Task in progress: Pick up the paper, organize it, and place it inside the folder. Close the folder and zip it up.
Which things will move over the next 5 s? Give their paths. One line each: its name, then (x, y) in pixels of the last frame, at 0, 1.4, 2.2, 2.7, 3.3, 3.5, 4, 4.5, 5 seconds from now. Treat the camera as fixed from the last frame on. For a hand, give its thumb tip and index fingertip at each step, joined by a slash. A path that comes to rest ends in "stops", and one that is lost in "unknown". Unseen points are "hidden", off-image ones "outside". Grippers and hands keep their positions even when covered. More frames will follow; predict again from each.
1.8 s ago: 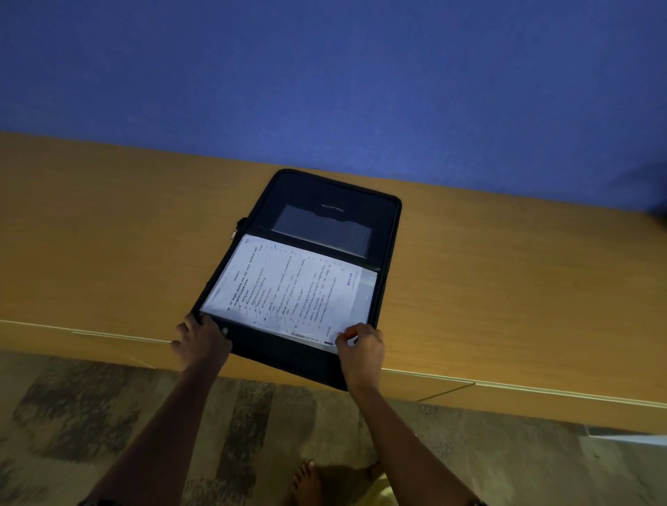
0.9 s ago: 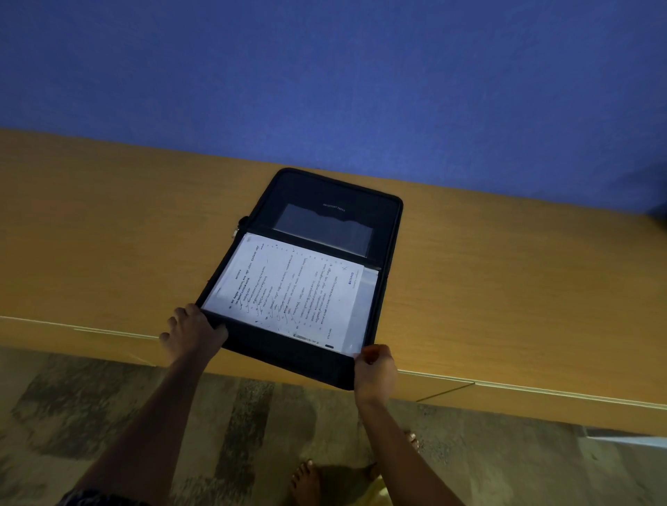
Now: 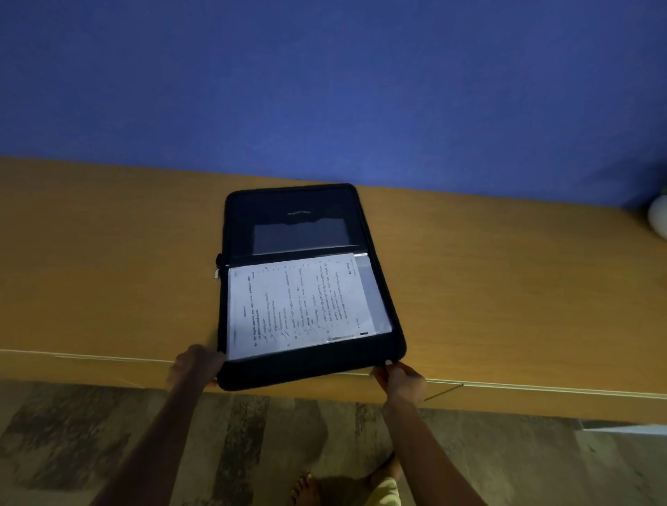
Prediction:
black zip portfolio folder: (304, 280) (321, 275) (344, 268) (384, 273) (380, 280) (380, 281) (383, 283) (388, 285) (372, 283)
left hand: (223, 361)/(214, 372) (266, 341)/(267, 347) (302, 319)/(296, 316) (358, 343)/(365, 330) (299, 348)/(302, 340) (307, 355)/(307, 348) (310, 351)/(316, 351) (314, 346)/(318, 345) (283, 337)/(287, 336)
right hand: (386, 363)/(384, 366) (430, 338)/(431, 341) (433, 338)/(436, 344) (438, 327)/(430, 322) (424, 358)/(421, 361) (368, 360)/(364, 360) (322, 359)/(322, 359) (340, 352)/(337, 358) (425, 362)/(419, 367)

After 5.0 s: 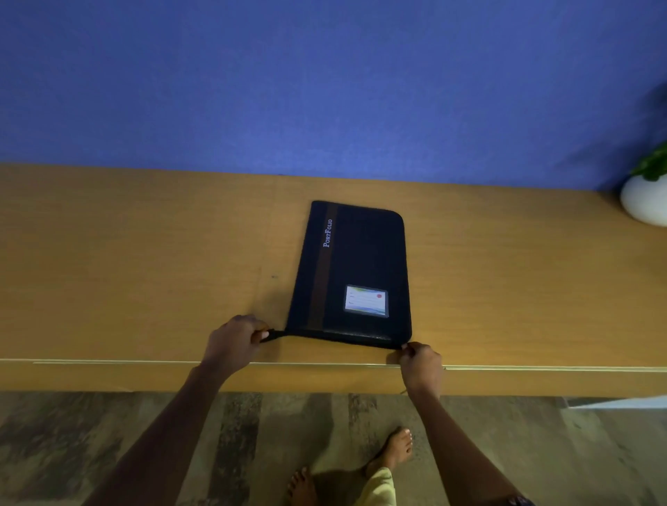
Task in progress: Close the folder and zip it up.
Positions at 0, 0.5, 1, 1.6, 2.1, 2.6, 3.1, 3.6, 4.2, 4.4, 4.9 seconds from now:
black zip portfolio folder: (352, 273) (357, 273) (359, 271) (363, 265) (361, 267) (357, 259) (353, 254) (354, 256) stops
left hand: (265, 331)/(270, 330) (343, 344)/(346, 307) (400, 320)/(421, 314) (409, 315)/(426, 307) (420, 284)/(422, 273) (384, 204)/(378, 202) (379, 203)/(378, 200) (364, 207)/(350, 194) (318, 208)/(300, 198) (316, 207)/(306, 198) (321, 204)/(318, 200)
right hand: (407, 349)/(402, 354) (417, 347)/(417, 344) (417, 348)/(413, 344) (427, 298)/(422, 294) (409, 237)/(404, 235) (411, 240)/(408, 238) (399, 206)/(395, 202) (382, 203)/(383, 205) (358, 194)/(362, 193) (358, 193)/(361, 195) (385, 202)/(391, 200)

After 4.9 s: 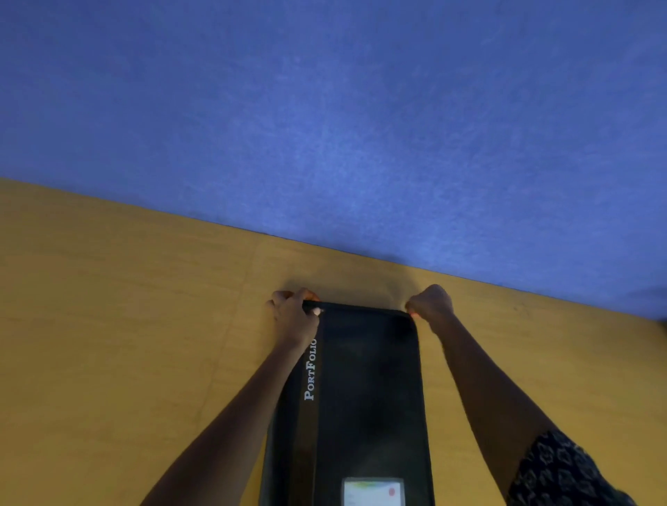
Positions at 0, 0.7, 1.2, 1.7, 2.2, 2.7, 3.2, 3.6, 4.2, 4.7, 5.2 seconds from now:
black zip portfolio folder: (351, 407) (357, 411) (354, 413) (351, 423) (355, 452) (354, 457) (268, 408) (189, 349) (184, 321) (173, 326) (164, 334)
left hand: (314, 308)/(311, 298) (325, 318)/(320, 300) (304, 317)/(297, 292) (283, 351)/(277, 323) (279, 458)/(282, 443) (273, 465)/(273, 449) (169, 425)/(179, 411) (86, 366)/(98, 353) (101, 328)/(104, 322) (93, 332)/(93, 319) (148, 382)/(122, 330)
right hand: (405, 312)/(413, 312) (327, 296)/(328, 296) (315, 294)/(313, 292) (382, 357)/(388, 334) (413, 479)/(435, 467) (413, 497)/(416, 482) (340, 445)/(346, 426) (249, 397)/(263, 381) (241, 368)/(258, 358) (236, 369)/(253, 353) (222, 405)/(251, 362)

